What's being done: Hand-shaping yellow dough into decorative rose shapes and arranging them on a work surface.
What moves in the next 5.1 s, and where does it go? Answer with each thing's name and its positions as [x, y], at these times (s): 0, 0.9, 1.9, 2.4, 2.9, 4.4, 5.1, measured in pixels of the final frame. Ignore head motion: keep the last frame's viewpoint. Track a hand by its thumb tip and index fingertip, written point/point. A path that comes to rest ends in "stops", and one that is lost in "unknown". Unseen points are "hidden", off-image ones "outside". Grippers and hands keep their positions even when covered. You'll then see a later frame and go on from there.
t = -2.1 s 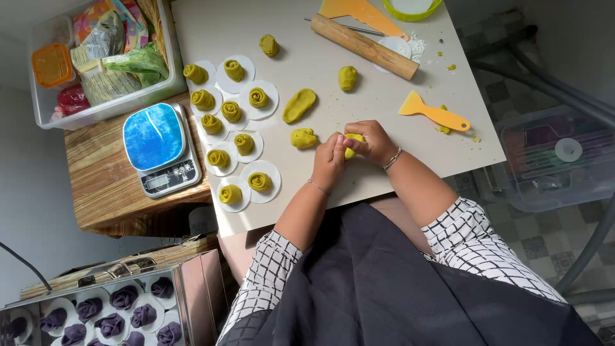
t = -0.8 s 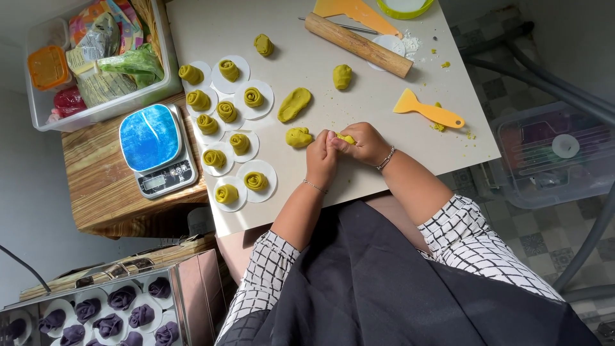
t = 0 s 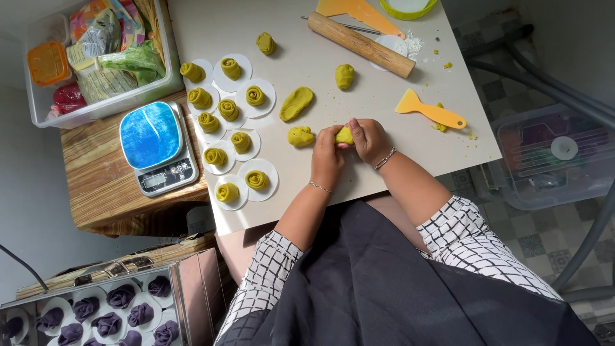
yellow dough lump: [345, 136] [340, 148] [340, 158] [341, 147] [339, 147] [344, 124] [351, 109]
left hand: [345, 140]/[340, 127] [351, 144]/[343, 146] [351, 149]/[342, 162] [347, 145]/[349, 139] [345, 145]/[345, 122] [340, 137]/[335, 124] [333, 132]/[335, 119]
right hand: [355, 118]/[357, 142] [355, 109]/[357, 136] [354, 110]/[357, 135] [353, 110]/[357, 135] [355, 110]/[356, 134] [339, 127]/[334, 117] [344, 122]/[360, 84]

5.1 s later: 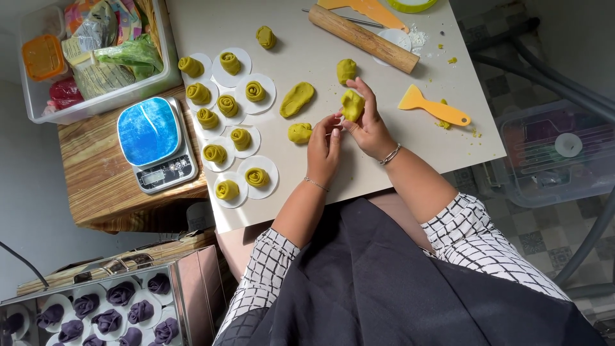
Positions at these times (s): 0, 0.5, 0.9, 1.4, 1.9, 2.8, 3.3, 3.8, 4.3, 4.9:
yellow dough lump: [353, 105] [354, 118] [335, 123] [349, 129] [347, 133] [337, 137] [337, 133] [345, 129] [341, 130] [331, 134]
left hand: [334, 129]/[335, 115] [346, 135]/[336, 111] [339, 135]/[323, 111] [341, 141]/[342, 124] [339, 142]/[342, 134] [329, 137]/[335, 135] [327, 131]/[333, 126] [347, 139]/[339, 123] [343, 138]/[335, 122] [316, 134]/[328, 119]
right hand: [345, 118]/[361, 79] [348, 112]/[347, 110] [339, 127]/[330, 107] [335, 135]/[353, 131] [335, 126]/[345, 146] [336, 143]/[340, 138] [332, 152]/[329, 114] [340, 135]/[344, 123] [347, 127]/[345, 127] [335, 146]/[331, 118]

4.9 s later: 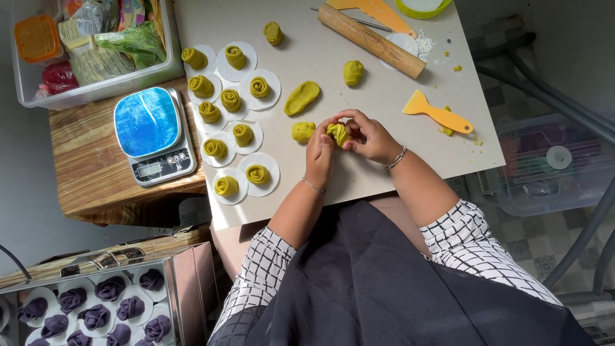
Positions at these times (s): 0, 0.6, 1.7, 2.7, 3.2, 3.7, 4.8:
yellow dough lump: [337, 134] [342, 129] [344, 131] [350, 142] [358, 135] [338, 134] [335, 145]
left hand: [322, 133]/[334, 119] [346, 135]/[338, 117] [330, 132]/[337, 122] [336, 136]/[340, 135] [353, 140]/[352, 122] [330, 136]/[337, 131] [333, 136]/[340, 141]
right hand: [341, 146]/[338, 118] [336, 144]/[334, 112] [340, 133]/[355, 135] [339, 154]/[347, 140] [349, 127]/[355, 143] [352, 123]/[357, 146] [347, 119]/[357, 129]

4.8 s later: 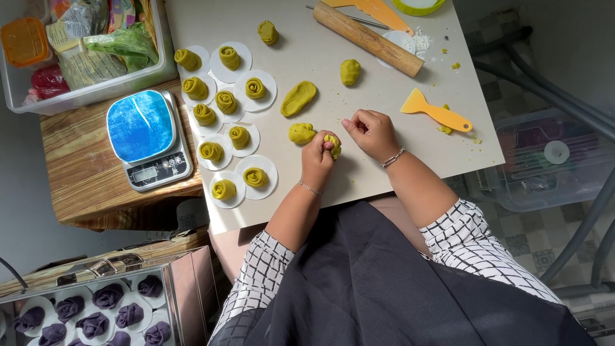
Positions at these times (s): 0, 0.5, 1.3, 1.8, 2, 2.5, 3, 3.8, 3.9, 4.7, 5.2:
yellow dough lump: [332, 146] [336, 142] [328, 151] [338, 150] [336, 153] [329, 147] [329, 148] [331, 149] [330, 148] [336, 133] [326, 149]
left hand: [331, 137]/[338, 142] [342, 145]/[345, 132] [346, 140]/[344, 160] [331, 136]/[352, 151] [352, 149]/[353, 137] [343, 139]/[347, 133] [342, 145]/[335, 165] [339, 147]/[352, 136] [340, 140]/[350, 133] [346, 142]/[315, 110] [344, 142]/[336, 147]
right hand: [345, 120]/[355, 130] [347, 119]/[356, 130] [355, 111]/[346, 108] [352, 115]/[345, 116] stops

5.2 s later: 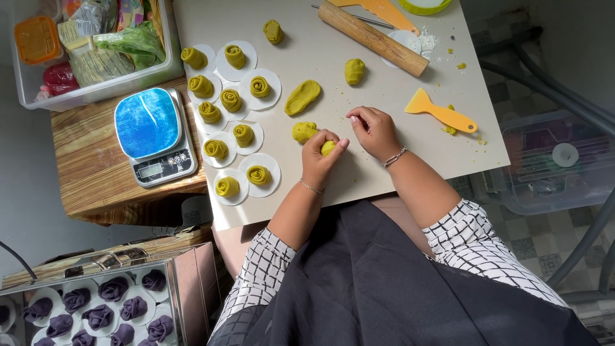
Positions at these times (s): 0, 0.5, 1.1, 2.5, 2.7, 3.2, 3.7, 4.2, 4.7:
yellow dough lump: [329, 148] [326, 149] [338, 139] [327, 146] [337, 146] [327, 163] [341, 135] [323, 143] [323, 149]
left hand: [346, 141]/[338, 146] [340, 137]/[340, 148] [348, 147]/[338, 121] [341, 142]/[337, 133] [353, 142]/[351, 127] [328, 136]/[329, 161] [345, 140]/[337, 115] [338, 136]/[335, 139] [332, 132]/[337, 154]

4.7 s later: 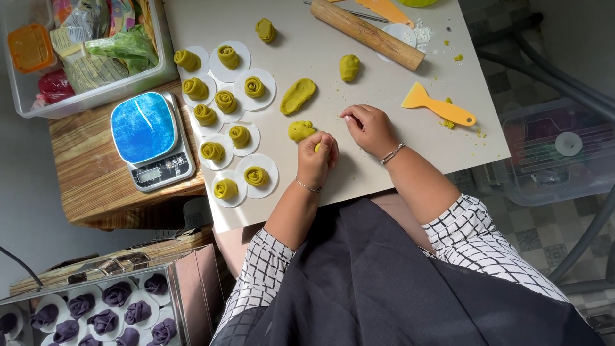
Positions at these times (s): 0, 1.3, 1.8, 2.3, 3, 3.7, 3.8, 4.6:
yellow dough lump: [319, 148] [322, 155] [333, 144] [327, 146] [334, 137] [326, 145] [324, 144] [330, 130]
left hand: [328, 131]/[333, 153] [319, 135]/[329, 157] [327, 130]/[342, 131] [342, 142]/[336, 124] [333, 136]/[331, 128] [345, 140]/[339, 142] [338, 136]/[342, 133] [327, 130]/[330, 113]

